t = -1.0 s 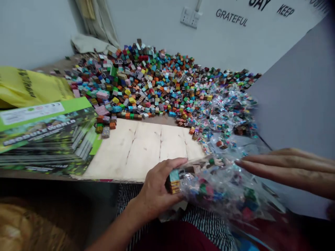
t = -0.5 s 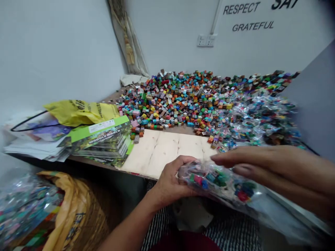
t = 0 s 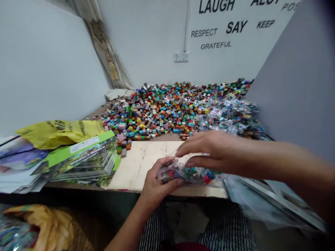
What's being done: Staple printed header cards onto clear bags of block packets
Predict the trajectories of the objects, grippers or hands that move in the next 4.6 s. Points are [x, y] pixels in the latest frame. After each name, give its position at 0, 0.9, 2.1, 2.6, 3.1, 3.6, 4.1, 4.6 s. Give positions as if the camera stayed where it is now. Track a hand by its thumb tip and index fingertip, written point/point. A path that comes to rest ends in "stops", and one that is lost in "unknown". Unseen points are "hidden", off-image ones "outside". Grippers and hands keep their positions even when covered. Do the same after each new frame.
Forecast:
clear bag of block packets: [191, 174] [190, 169] [192, 164] [192, 163] [187, 166] [191, 167] [189, 163] [189, 162]
left hand: [184, 181]/[174, 160] [181, 176]/[173, 159] [172, 159]/[170, 157] [173, 160]/[171, 157] [171, 160]/[172, 159] [179, 164]/[176, 158] [170, 156]/[173, 159] [170, 155]/[173, 159]

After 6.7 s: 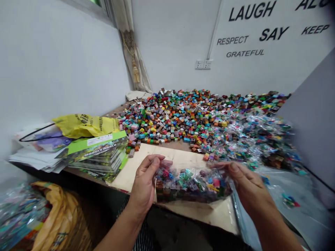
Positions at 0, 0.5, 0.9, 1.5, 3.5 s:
left hand: [161, 158]/[163, 159] [155, 157]/[157, 160] [194, 181]/[198, 164] [188, 163]/[190, 170] [189, 166]/[185, 170]
right hand: [228, 165]/[215, 166] [231, 165]/[217, 167] [231, 166]/[215, 169] [205, 175]/[202, 155] unknown

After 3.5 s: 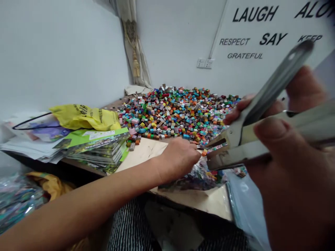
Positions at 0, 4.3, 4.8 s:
printed Module World header card: [94, 139] [217, 111] [215, 124]
left hand: [192, 158]/[189, 162] [160, 112]/[157, 114] [165, 116]/[169, 112]

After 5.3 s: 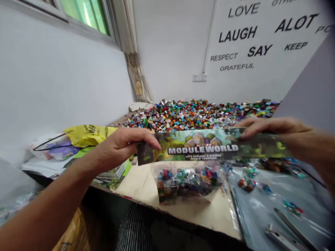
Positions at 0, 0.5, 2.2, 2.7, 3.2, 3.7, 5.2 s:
printed Module World header card: [207, 146] [198, 169] [195, 167] [183, 159] [182, 165] [183, 163] [195, 164]
left hand: [144, 147]/[158, 153] [150, 161]/[161, 170] [178, 166]/[176, 166] [159, 159]/[162, 161] [157, 167]/[161, 166] [173, 163]/[179, 162] [171, 161]/[173, 166]
right hand: [252, 146]/[247, 141] [236, 168]/[230, 167] [219, 166]/[224, 170] [215, 167]/[207, 162] [200, 167]/[202, 167] [189, 165]/[189, 164] [223, 172]/[219, 173]

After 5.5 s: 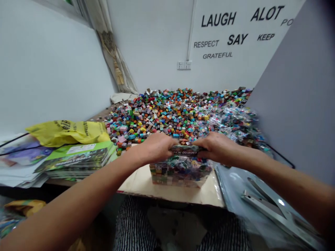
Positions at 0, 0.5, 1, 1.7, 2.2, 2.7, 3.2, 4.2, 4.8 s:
clear bag of block packets: [181, 170] [180, 169] [182, 168] [183, 168] [181, 166] [179, 169] [176, 174] [170, 174] [171, 174]
printed Module World header card: [183, 151] [185, 149] [189, 149] [187, 147] [189, 145] [186, 147] [186, 150] [180, 153] [179, 154]
metal plier stapler: [275, 209] [275, 209] [275, 209] [275, 209] [275, 209] [276, 208] [253, 191] [173, 134] [174, 135]
left hand: [169, 151]/[170, 153] [176, 151]/[177, 152] [178, 150]/[182, 150] [174, 149]/[175, 150] [174, 148]/[174, 150] [172, 149]/[173, 152] [172, 150]/[173, 153] [173, 150]/[177, 153] [175, 149]/[179, 151]
right hand: [200, 153]/[194, 151] [201, 152]/[198, 152] [212, 154]/[208, 155] [210, 151]/[205, 153] [227, 154]/[216, 138] [273, 213]/[261, 194] unknown

